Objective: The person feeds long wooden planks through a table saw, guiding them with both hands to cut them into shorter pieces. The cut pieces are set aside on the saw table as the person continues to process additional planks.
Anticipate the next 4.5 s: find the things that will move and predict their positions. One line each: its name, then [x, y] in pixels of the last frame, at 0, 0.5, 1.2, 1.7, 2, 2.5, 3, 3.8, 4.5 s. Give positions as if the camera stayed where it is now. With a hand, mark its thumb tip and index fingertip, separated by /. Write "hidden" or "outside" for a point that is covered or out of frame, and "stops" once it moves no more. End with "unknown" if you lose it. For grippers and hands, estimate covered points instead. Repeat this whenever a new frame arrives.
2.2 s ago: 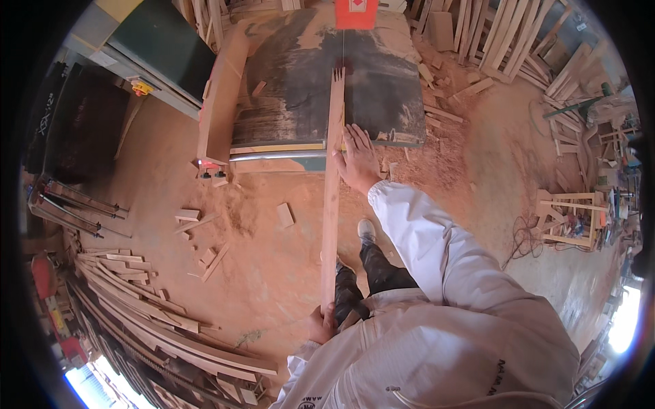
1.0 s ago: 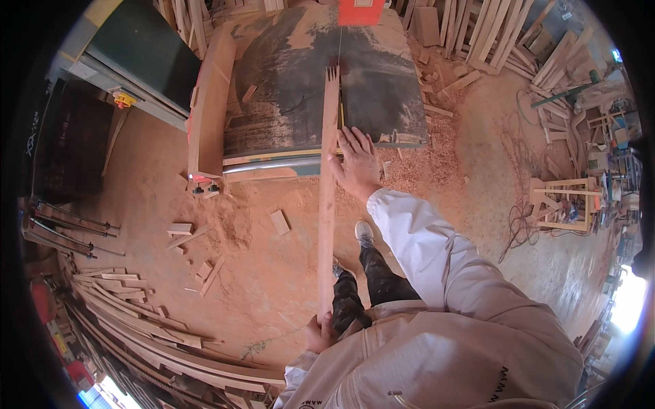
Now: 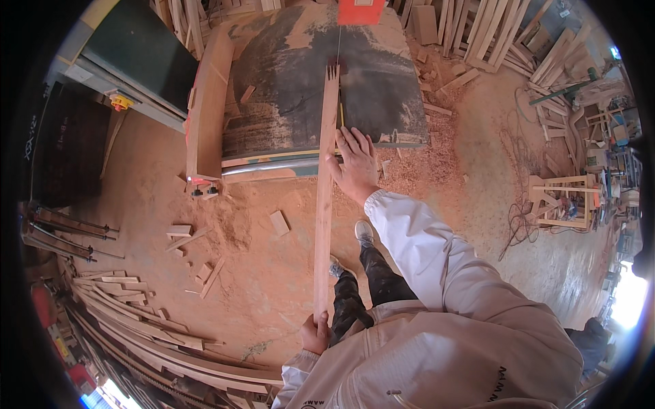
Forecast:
long wooden plank: [324, 190] [325, 189] [324, 187] [324, 185] [324, 184] [324, 182] [323, 179] [314, 213] [485, 82]

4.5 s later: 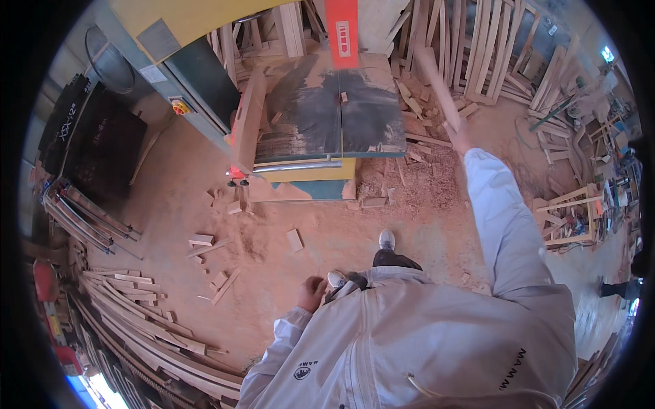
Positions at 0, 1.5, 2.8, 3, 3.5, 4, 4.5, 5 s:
long wooden plank: [446, 102] [418, 142] [421, 161] [423, 167] [427, 169] [395, 145] [389, 122] [385, 118]
small wooden offcut block: [344, 97] [344, 97] [325, 144] [270, 124] [274, 129] [264, 138] stops
left hand: [325, 282]/[322, 281] [342, 177]/[328, 173] [326, 149]/[320, 152] [276, 130]/[270, 130] [276, 130]/[270, 136] [298, 162]/[293, 159] [367, 118]/[372, 126] [363, 116]/[369, 121]
right hand: [446, 124]/[456, 122] [445, 160]/[444, 148] [448, 189]/[450, 177] [451, 195]/[453, 180] [454, 198]/[455, 181] [419, 156]/[420, 143] [414, 131]/[414, 120] [411, 127]/[413, 117]

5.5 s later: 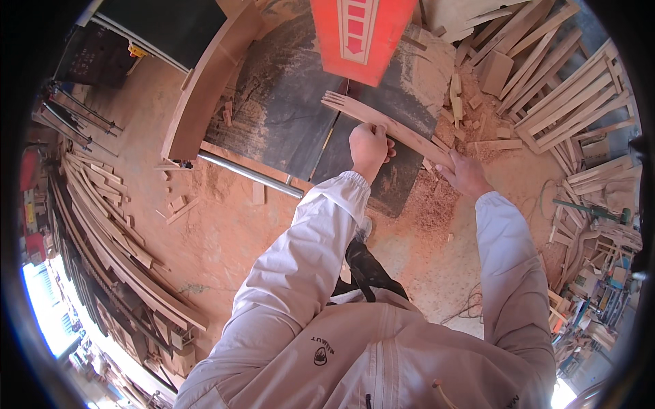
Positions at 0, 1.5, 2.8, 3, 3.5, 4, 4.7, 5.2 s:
long wooden plank: [412, 140] [417, 128] [330, 174] [323, 183] [319, 232] [333, 275] [342, 261] [355, 245]
bunch of small wooden offcuts: hidden [329, 93] [329, 93] [329, 93] [329, 93] [309, 119] [270, 113] [239, 110]
left hand: [383, 124]/[387, 136] [389, 111]/[394, 123] [213, 199]/[216, 202] [215, 198]/[217, 201] [252, 164]/[254, 147] [308, 134]/[313, 126] [257, 106]/[260, 89] [308, 206]/[315, 207]
right hand: [439, 168]/[450, 152] [439, 159]/[453, 149] [320, 162]/[337, 173] [312, 177]/[329, 187] [300, 255]/[318, 259] [313, 305]/[327, 309] [328, 298]/[343, 296] [354, 280]/[372, 267]

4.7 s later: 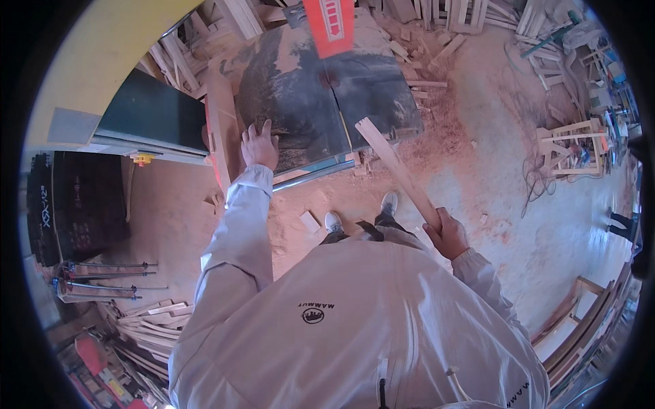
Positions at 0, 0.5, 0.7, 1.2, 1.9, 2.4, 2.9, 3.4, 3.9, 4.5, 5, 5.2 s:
long wooden plank: [414, 191] [413, 174] [426, 153] [412, 106] [395, 82] [392, 79] [390, 75] [394, 73] [444, 121] [394, 129] [378, 139] [378, 133]
bunch of small wooden offcuts: [287, 131] [265, 142] stops
left hand: [272, 136]/[266, 124] [365, 161]/[369, 162] [393, 152]/[397, 161] [377, 105]/[383, 115] [364, 86]/[373, 91] [364, 82]/[373, 87] [362, 79]/[371, 83] [360, 72]/[371, 79] [313, 141]/[309, 145] [367, 216]/[366, 216] [344, 236]/[346, 238] [341, 239]/[343, 241]
right hand: [427, 226]/[436, 217] [433, 198]/[437, 180] [436, 167]/[442, 150] [429, 115]/[432, 102] [414, 86]/[419, 76] [413, 84]/[416, 72] [411, 79]/[416, 70] [410, 80]/[417, 72] [462, 137]/[469, 137] [402, 137]/[412, 142] [386, 152]/[398, 158] [382, 141]/[397, 146]

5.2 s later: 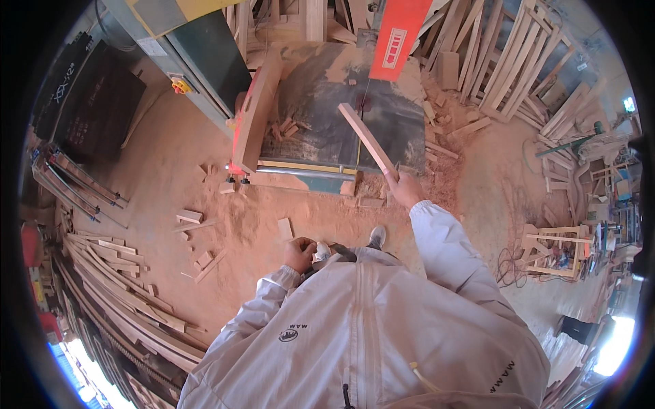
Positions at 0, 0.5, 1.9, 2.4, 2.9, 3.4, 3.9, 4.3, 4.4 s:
long wooden plank: [384, 164] [374, 212] [336, 227] [344, 213] [354, 200] stops
left hand: [314, 244]/[315, 247] [320, 250]/[319, 251] [305, 302]/[296, 295] [319, 321]/[308, 318] [331, 310]/[329, 303] [320, 299]/[324, 312] [323, 296]/[327, 309] [329, 301]/[334, 312] [329, 301]/[334, 313]
right hand: [385, 170]/[395, 182] [383, 229]/[393, 227] [327, 251]/[329, 245] [347, 211]/[348, 213] [365, 172]/[373, 155] [359, 167]/[368, 148] [360, 160]/[367, 143] stops

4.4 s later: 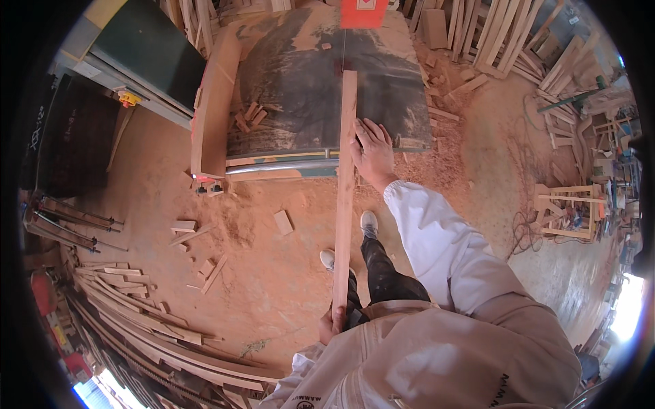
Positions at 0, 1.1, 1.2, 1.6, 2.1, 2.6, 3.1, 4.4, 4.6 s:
left hand: [338, 308]/[345, 319] [333, 306]/[339, 317] [333, 306]/[339, 318] [330, 307]/[336, 318] [330, 307]/[336, 318] [330, 307]/[335, 318] [329, 306]/[334, 318] [324, 302]/[329, 315] [324, 300]/[329, 314]

